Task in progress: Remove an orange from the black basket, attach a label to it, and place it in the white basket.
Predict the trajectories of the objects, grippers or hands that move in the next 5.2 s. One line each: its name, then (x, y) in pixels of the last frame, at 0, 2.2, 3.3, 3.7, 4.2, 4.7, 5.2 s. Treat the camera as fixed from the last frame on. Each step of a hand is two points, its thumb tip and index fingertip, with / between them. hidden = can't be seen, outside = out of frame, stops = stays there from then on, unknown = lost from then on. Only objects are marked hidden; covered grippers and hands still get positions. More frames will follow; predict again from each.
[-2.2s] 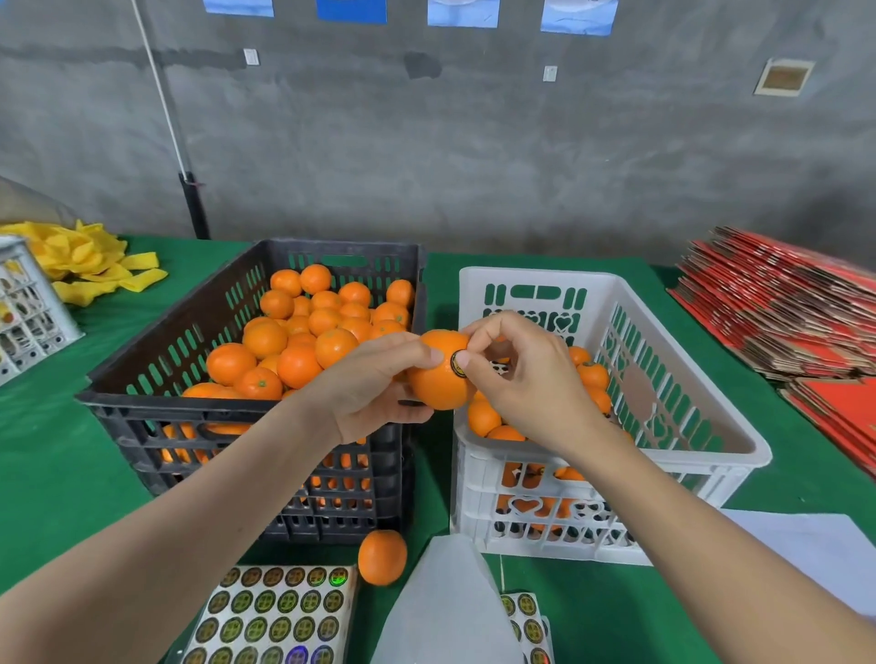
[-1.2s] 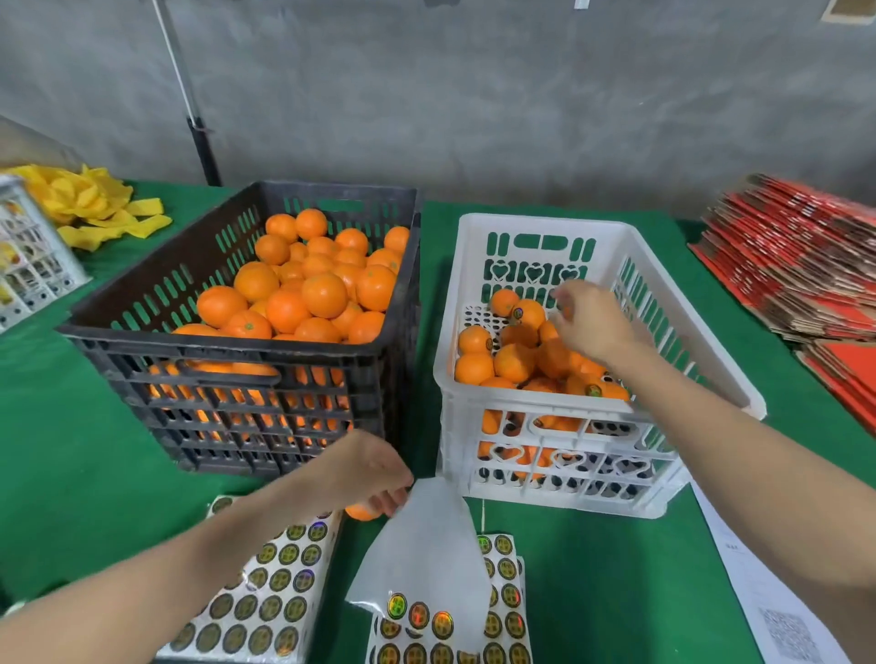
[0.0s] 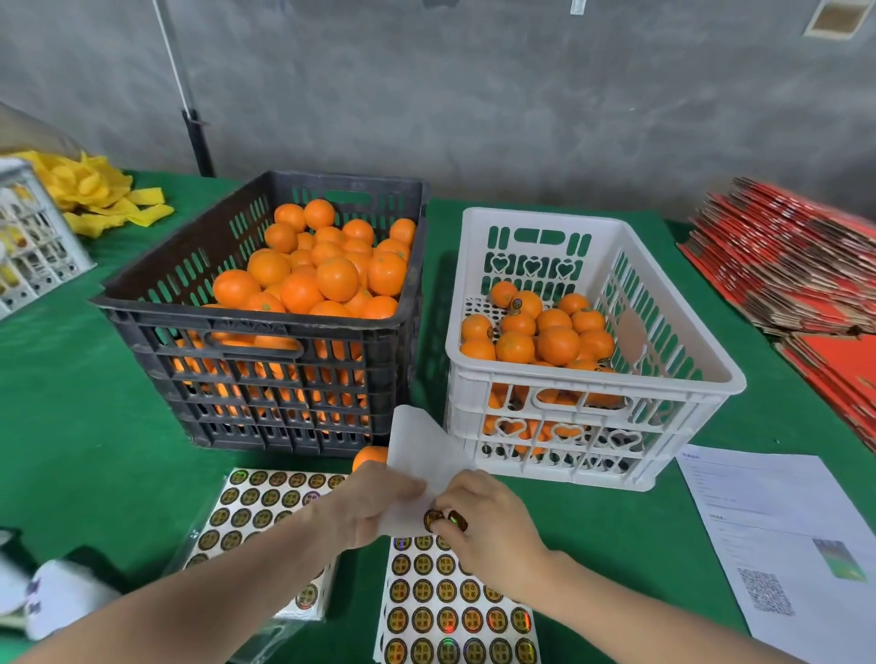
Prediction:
orange: (338, 278) (342, 274) (401, 265) (417, 265) (428, 287) (450, 297) (560, 341)
nearly empty white label backing sheet: (422, 472) (443, 511) stops
round black and gold sticker: (435, 520) (396, 282) (425, 252) (454, 259) (437, 284) (454, 298) hidden
left hand: (425, 492)/(419, 480) (349, 282)/(347, 259) (399, 227)/(426, 260) (418, 234)/(445, 258) (438, 239)/(461, 302) (457, 248)/(475, 310) (434, 269)/(460, 318)
right hand: (433, 532)/(433, 524) (399, 278)/(396, 277) (423, 241)/(417, 243) (453, 251)/(449, 255) (434, 277)/(438, 279) (447, 290)/(466, 221) (557, 337)/(558, 315)

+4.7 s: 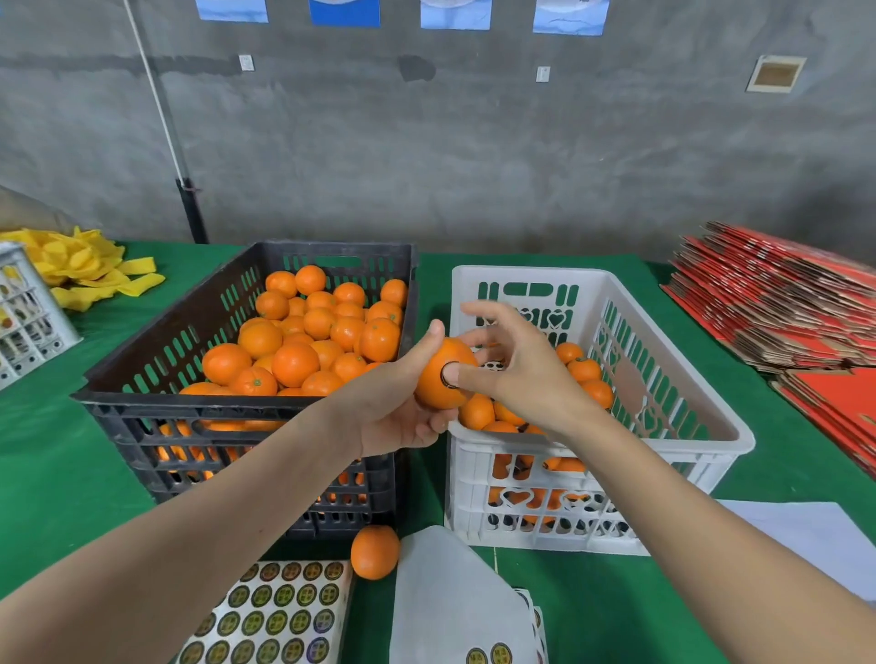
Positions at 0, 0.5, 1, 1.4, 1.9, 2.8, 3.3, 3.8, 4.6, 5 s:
orange: (446, 374) (559, 397) stops
orange: (379, 340) (379, 340) (379, 340) (379, 340) (379, 340) (379, 340) (379, 339) (373, 315) (391, 358) (415, 366)
nearly empty white label backing sheet: (456, 606) (456, 606) (453, 610) (443, 601) (441, 553) (432, 579) (435, 567) stops
round black and gold sticker: hidden hidden hidden hidden (474, 621) (437, 437) (398, 349) (435, 355) (416, 366) (433, 374)
left hand: (451, 327)/(472, 384) (428, 343)/(458, 391) (418, 609)/(391, 600) (421, 612)/(407, 607) (429, 568)/(444, 561) (390, 523)/(381, 531) (374, 325)/(370, 316) (389, 297)/(389, 304) (392, 344)/(417, 324) (412, 349)/(441, 334)
right hand: (443, 369)/(457, 297) (555, 395)/(554, 371) (567, 354)/(560, 346) (475, 586)/(481, 600) (472, 606)/(462, 589) (443, 435)/(438, 443) (403, 339)/(401, 349) (441, 349)/(439, 356) (409, 357)/(417, 365) (424, 363)/(437, 373)

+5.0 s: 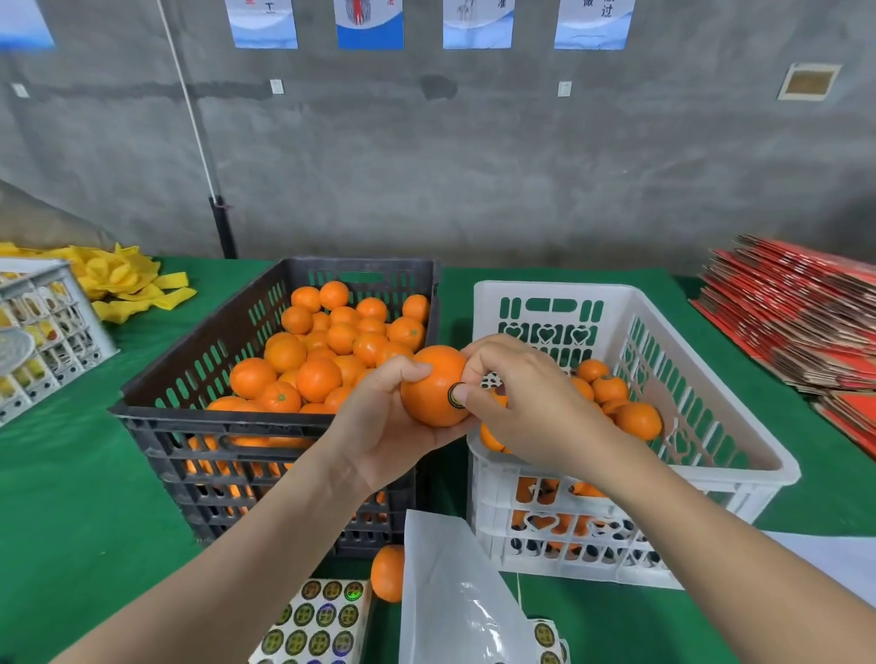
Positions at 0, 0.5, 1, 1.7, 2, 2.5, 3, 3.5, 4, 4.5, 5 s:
orange: (438, 386) (456, 412) (547, 362) (543, 393) stops
orange: hidden hidden hidden hidden hidden hidden hidden hidden hidden (371, 339) (410, 379)
nearly empty white label backing sheet: (458, 596) (458, 596) (458, 596) (456, 607) (457, 585) (448, 578) (445, 580) (415, 593) (413, 581) stops
round black and gold sticker: (457, 396) (467, 421) (560, 360) (540, 378) hidden hidden hidden hidden hidden hidden hidden
round black and gold sticker: hidden outside outside outside (504, 660) (493, 652) (458, 543) (416, 411) (382, 373) (403, 360) (437, 380)
left hand: (437, 370)/(465, 354) (453, 395)/(476, 381) (468, 404)/(493, 425) (455, 619)/(399, 603) (469, 604)/(454, 593) (446, 578)/(458, 574) (435, 579)/(458, 582) (399, 517)/(365, 547) (300, 417)/(290, 427) (359, 307)/(398, 329) (414, 365)/(441, 347)
right hand: (448, 384)/(460, 394) (451, 416)/(495, 348) (530, 383)/(536, 337) (534, 390)/(532, 343) (512, 459)/(502, 458) (495, 643)/(487, 621) (499, 589)/(491, 590) (429, 410)/(428, 416) (399, 374)/(396, 381) (418, 362)/(413, 367) (447, 374)/(447, 383)

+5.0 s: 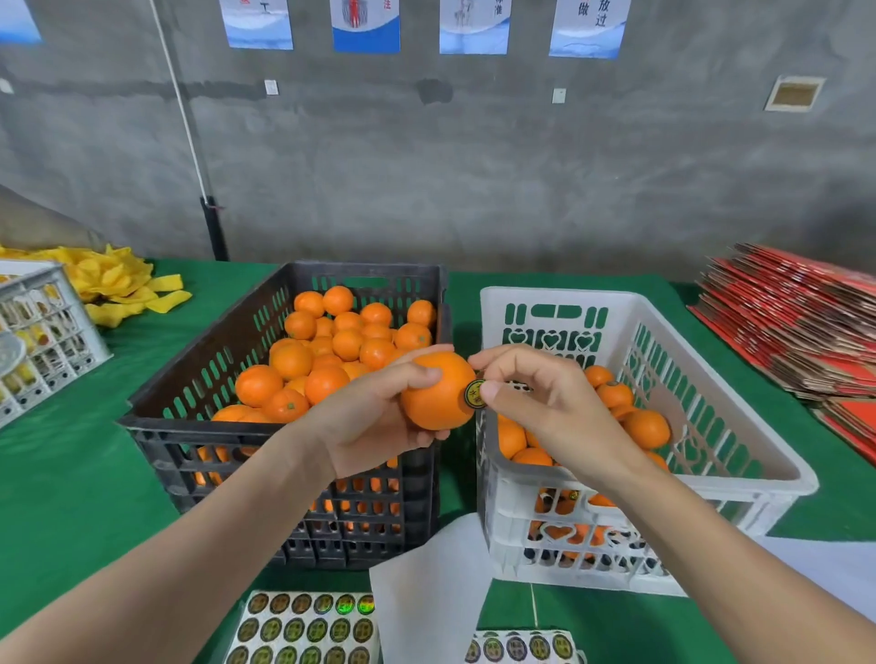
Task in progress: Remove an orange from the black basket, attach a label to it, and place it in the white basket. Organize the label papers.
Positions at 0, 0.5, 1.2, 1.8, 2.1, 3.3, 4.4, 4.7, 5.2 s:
orange: (438, 390) (456, 418) (503, 410) (515, 405) stops
nearly empty white label backing sheet: (431, 591) (431, 591) (431, 591) (436, 608) (474, 593) (829, 646) outside stops
sheet of round holographic labels: (520, 648) (520, 648) (520, 648) (520, 648) (520, 648) outside outside outside outside
round black and gold sticker: (475, 394) (485, 426) (537, 428) hidden hidden hidden hidden hidden hidden
round black and gold sticker: hidden hidden hidden hidden hidden (590, 607) (588, 619) (526, 599) (495, 573)
left hand: (444, 377)/(465, 357) (472, 407)/(483, 409) (493, 392)/(502, 408) (421, 596)/(375, 556) (444, 585)/(450, 570) (507, 644)/(502, 637) (467, 624)/(457, 625) (480, 620)/(484, 592) (488, 573)/(487, 583)
right hand: (478, 386)/(481, 396) (475, 410)/(488, 416) (488, 439)/(486, 363) (535, 408)/(536, 377) (493, 546)/(473, 490) (835, 616)/(820, 600) (551, 640)/(551, 604) (515, 612)/(524, 588) (494, 580)/(490, 563)

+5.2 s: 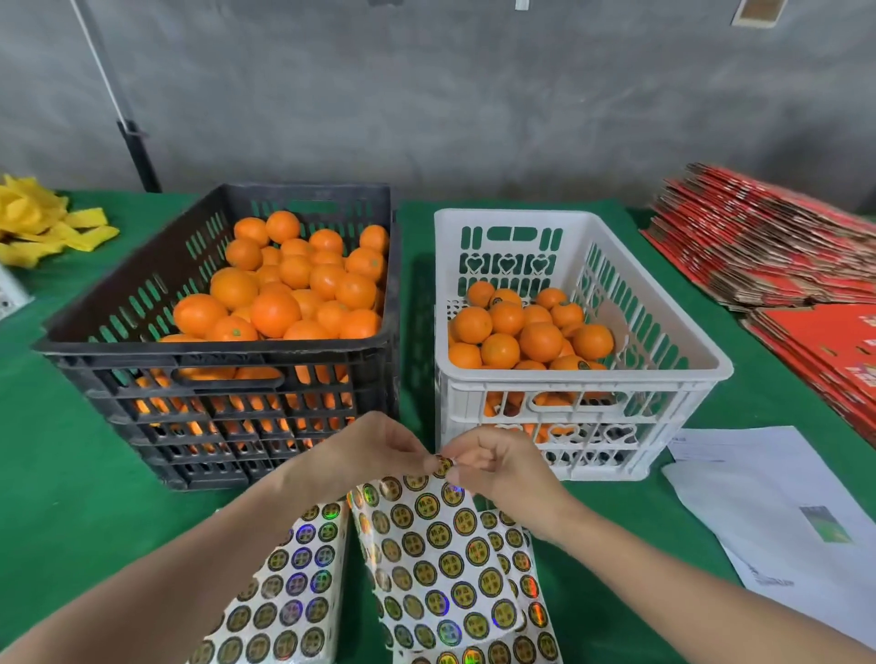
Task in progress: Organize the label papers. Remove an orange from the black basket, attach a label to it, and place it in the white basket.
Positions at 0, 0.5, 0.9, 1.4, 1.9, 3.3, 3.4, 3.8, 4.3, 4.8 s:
orange: hidden hidden hidden hidden (295, 327) (395, 240) (402, 246) (422, 259) (463, 265) (553, 297)
sheet of round holographic labels: (435, 561) (372, 571) (340, 575) (414, 569) (420, 526) stops
round black and gold sticker: (443, 467) (445, 469) (452, 482) (445, 394) (410, 302) (427, 282) (430, 285) (436, 293) (453, 308) hidden
left hand: (437, 468)/(436, 476) (423, 464)/(443, 473) (429, 468)/(450, 479) (454, 500)/(456, 467) (319, 330)/(294, 322) (388, 259)/(415, 269) (394, 264)/(419, 271) (408, 272)/(439, 277) (423, 284)/(456, 287) (394, 312)/(430, 324)
right hand: (443, 473)/(438, 458) (441, 461)/(428, 449) (450, 472)/(452, 474) (446, 388)/(443, 382) (416, 299)/(414, 297) (425, 276)/(420, 271) (426, 275)/(423, 273) (430, 281)/(429, 278) (424, 328)/(423, 258) (537, 307)/(558, 300)

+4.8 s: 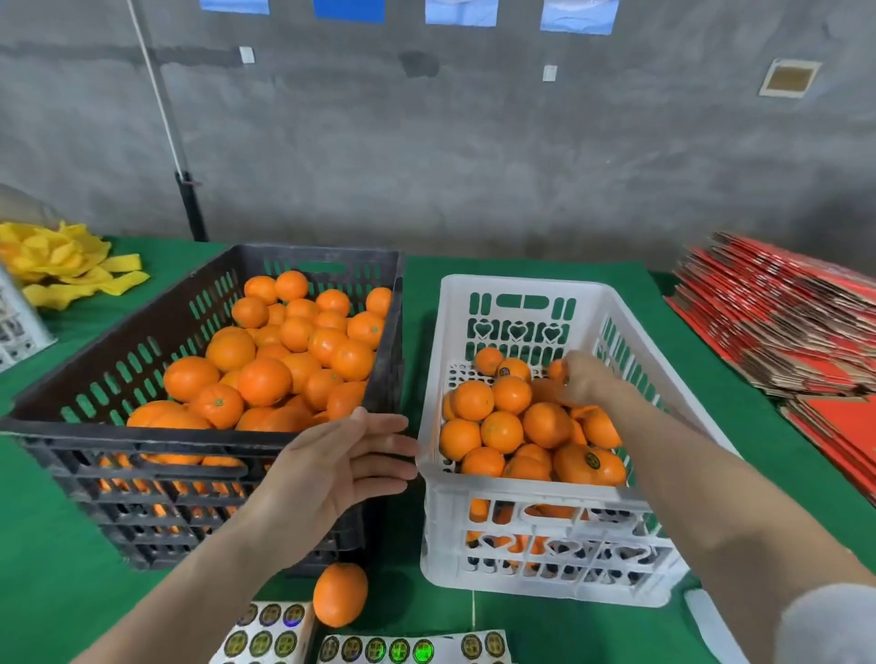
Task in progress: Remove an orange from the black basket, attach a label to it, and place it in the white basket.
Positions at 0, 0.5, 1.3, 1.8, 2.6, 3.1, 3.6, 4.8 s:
orange: (552, 393) (547, 411) (547, 411) (547, 411) (547, 411) (547, 411) (547, 411) hidden
orange: (353, 360) (353, 360) (330, 348) (370, 449) (365, 486) (360, 483) (375, 450) (414, 444)
sheet of round holographic labels: (390, 650) (390, 650) (390, 650) outside outside outside (324, 654) outside
round black and gold sticker: hidden hidden hidden hidden (419, 530) (423, 522) (428, 509) (426, 452)
left hand: (363, 413)/(406, 424) (277, 354)/(294, 346) (351, 369)/(316, 354) (368, 499)/(388, 451) (324, 498)/(410, 462) (318, 489)/(400, 465) (354, 427)/(405, 432) (398, 431)/(441, 440)
right hand: (542, 389)/(565, 383) (533, 352)/(528, 330) (394, 619)/(417, 612) (429, 626)/(420, 619) (426, 519)/(405, 498) (412, 529)/(399, 501) (431, 502)/(428, 503) (427, 433)/(416, 442)

